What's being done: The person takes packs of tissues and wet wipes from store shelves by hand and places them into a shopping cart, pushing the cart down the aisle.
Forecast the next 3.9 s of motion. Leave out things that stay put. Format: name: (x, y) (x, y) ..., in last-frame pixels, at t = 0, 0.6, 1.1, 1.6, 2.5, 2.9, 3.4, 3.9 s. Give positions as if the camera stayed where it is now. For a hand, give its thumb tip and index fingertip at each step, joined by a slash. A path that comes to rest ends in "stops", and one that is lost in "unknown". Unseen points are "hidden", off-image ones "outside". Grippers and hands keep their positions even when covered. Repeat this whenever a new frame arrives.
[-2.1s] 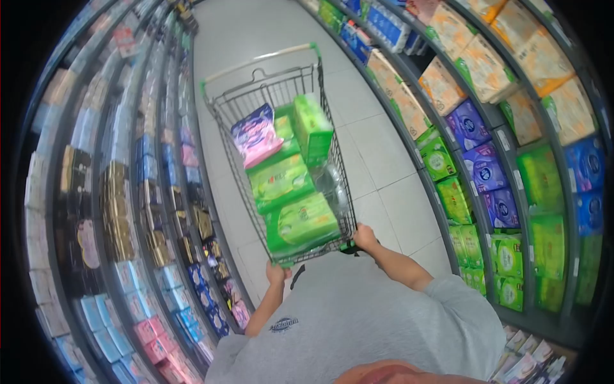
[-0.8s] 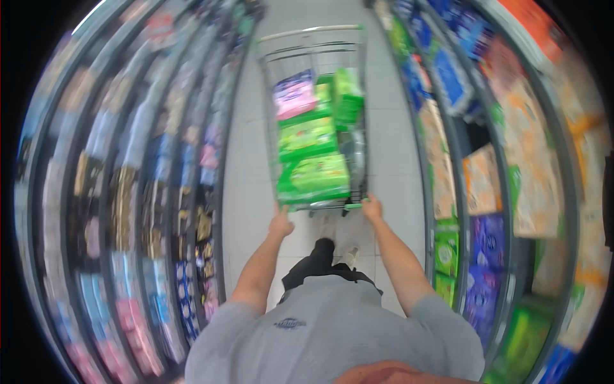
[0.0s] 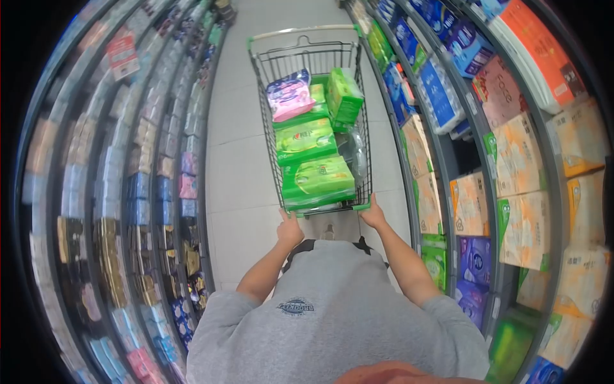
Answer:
wire shopping cart with green trim: (315, 127) (326, 116) (319, 116) stops
cream tissue 6-pack with orange trim: (580, 283) (580, 283) (580, 283) (588, 285) (581, 291) (591, 266) (495, 134) (312, 141)
left hand: (297, 232)/(293, 211) (325, 210)/(323, 206) (510, 234)/(523, 226) (585, 271)/(596, 250) (572, 279)/(582, 272) (582, 251)/(593, 237) (451, 177)/(443, 125) (295, 142)/(294, 142)
right hand: (358, 214)/(376, 193) (398, 245)/(401, 243) (518, 283)/(524, 284) (573, 312)/(577, 323) (566, 309)/(570, 313) (576, 293)/(583, 296) (504, 180)/(513, 166) (330, 136)/(333, 135)

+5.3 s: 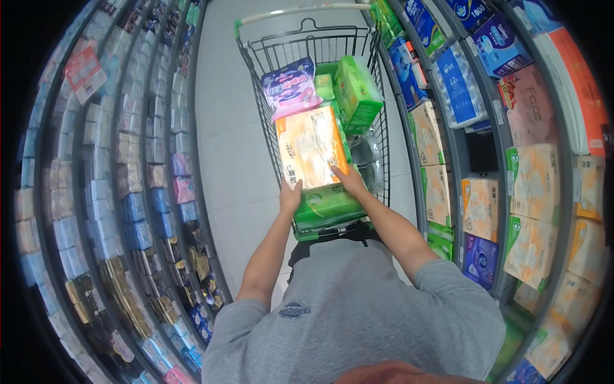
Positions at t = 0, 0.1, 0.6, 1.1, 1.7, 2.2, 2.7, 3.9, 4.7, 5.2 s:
cream tissue 6-pack with green trim: (549, 348) (549, 348) (549, 348) (549, 348) (549, 355) (548, 359) (538, 375) (354, 226) (357, 157) (375, 151)
left hand: (301, 182)/(289, 174) (301, 183)/(286, 174) (308, 204)/(301, 185) (472, 272)/(486, 263) (551, 345)/(563, 333) (543, 354)/(553, 348) (541, 365)/(547, 365) (339, 238)/(332, 230) (388, 164)/(352, 150) (402, 168)/(377, 153)
right hand: (332, 166)/(338, 166) (332, 170)/(338, 167) (361, 213)/(365, 200) (460, 283)/(463, 275) (536, 362)/(535, 373) (536, 361)/(538, 367) (534, 369)/(535, 373) (381, 232)/(374, 225) (379, 162)/(371, 169) (396, 155)/(384, 159)

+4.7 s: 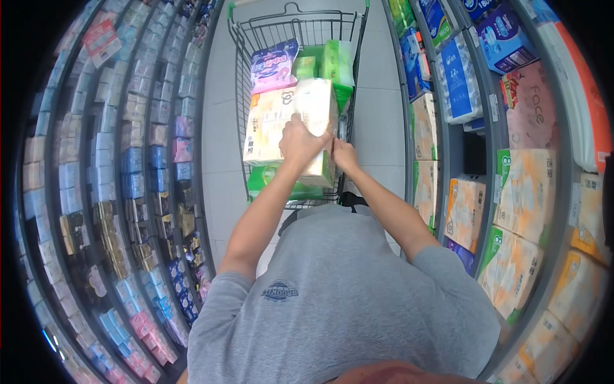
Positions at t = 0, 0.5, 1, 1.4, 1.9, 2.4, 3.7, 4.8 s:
cream tissue 6-pack with green trim: (316, 130) (339, 127) (337, 129) (338, 134) stops
cream tissue 8-pack with green trim: (508, 269) (508, 269) (508, 269) (508, 269) (508, 269) (508, 269) (498, 281) (480, 281)
left hand: (330, 134)/(296, 118) (350, 142)/(330, 126) (350, 156)/(329, 132) (318, 198)/(314, 187) (325, 221)/(325, 218) (415, 262)/(420, 255) (508, 274)/(519, 263) (438, 330)/(461, 295)
right hand: (337, 136)/(331, 143) (359, 133)/(349, 136) (357, 133)/(347, 137) (368, 179)/(368, 184) (373, 250)/(375, 255) (423, 267)/(426, 263) (490, 323)/(499, 327) (477, 321)/(489, 307)

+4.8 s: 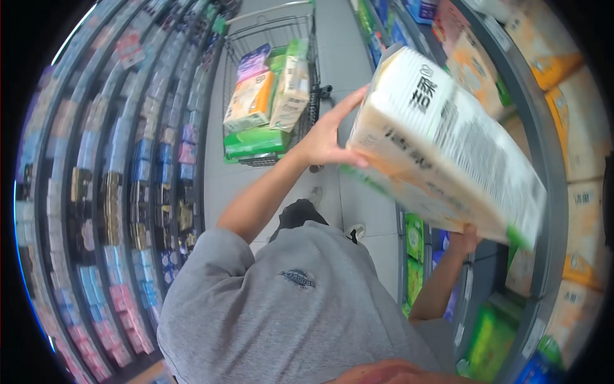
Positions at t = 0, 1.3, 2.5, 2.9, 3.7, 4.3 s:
cream tissue 8-pack with green trim: (443, 154) (241, 79) (254, 58) stops
cream tissue 8-pack with green trim: (477, 72) (477, 72) (477, 72) (477, 72) (477, 72) (469, 84)
left hand: (366, 161)/(369, 100) (213, 76)/(224, 79) (239, 68)/(232, 65) (237, 114)/(235, 111) (378, 44)/(384, 32) (461, 57)/(469, 53)
right hand: (471, 220)/(482, 198) (256, 56)/(259, 66) (265, 57)/(282, 52) (244, 112)/(251, 110) (430, 120)/(447, 128) (484, 100)/(499, 114)

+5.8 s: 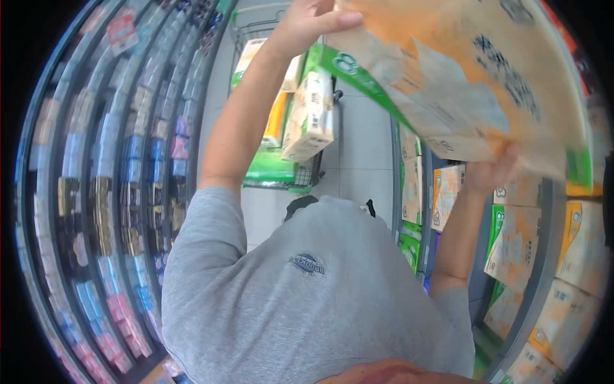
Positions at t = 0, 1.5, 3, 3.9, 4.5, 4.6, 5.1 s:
wire shopping cart with green trim: (283, 106) (275, 101) (264, 88) (268, 69) (266, 62) (269, 60) (275, 26)
cream tissue 8-pack with green trim: (456, 82) (248, 99) stops
left hand: (356, 19)/outside (222, 154)/(226, 159) (237, 171)/(233, 171) (279, 154)/(273, 146) (283, 144)/(281, 142) (284, 142)/(282, 139) (365, 118)/(375, 112)
right hand: (511, 144)/(514, 122) (298, 178)/(307, 173) (316, 163)/(320, 161) (308, 140)/(313, 139) (311, 132)/(317, 131) (315, 131)/(319, 129) (403, 171)/(407, 171)

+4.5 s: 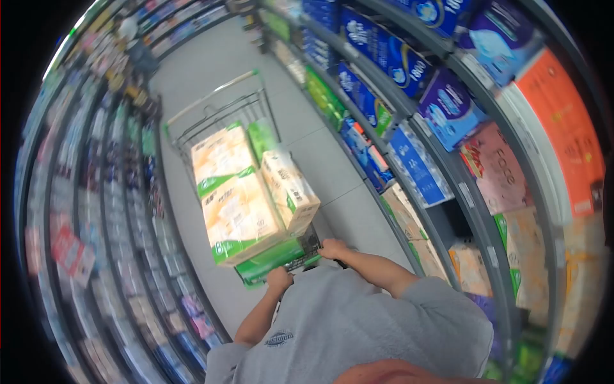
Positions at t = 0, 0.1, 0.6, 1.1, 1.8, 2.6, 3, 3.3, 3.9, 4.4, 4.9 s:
wire shopping cart with green trim: (245, 187) (247, 184) (244, 144) stops
long bright orange tissue pack: (561, 130) (561, 130) (561, 130) (592, 167) (598, 185) (314, 139) (228, 135) (227, 115) (237, 107) stops
left hand: (291, 275)/(287, 274) (292, 273)/(288, 271) (384, 196)/(390, 184) (528, 78)/(519, 55) (536, 85)/(526, 61) (274, 156)/(267, 147) (195, 164)/(199, 165) (201, 131)/(206, 135) (214, 115)/(217, 119) (219, 127)/(217, 131) (286, 93)/(288, 83)
right hand: (319, 251)/(323, 248) (323, 248)/(325, 246) (440, 238)/(443, 236) (584, 205)/(596, 215) (581, 226)/(596, 234) (378, 117)/(386, 109) (265, 128)/(273, 125) (260, 105)/(263, 110) (268, 96)/(270, 99) (262, 110)/(267, 107) (299, 107)/(303, 103)

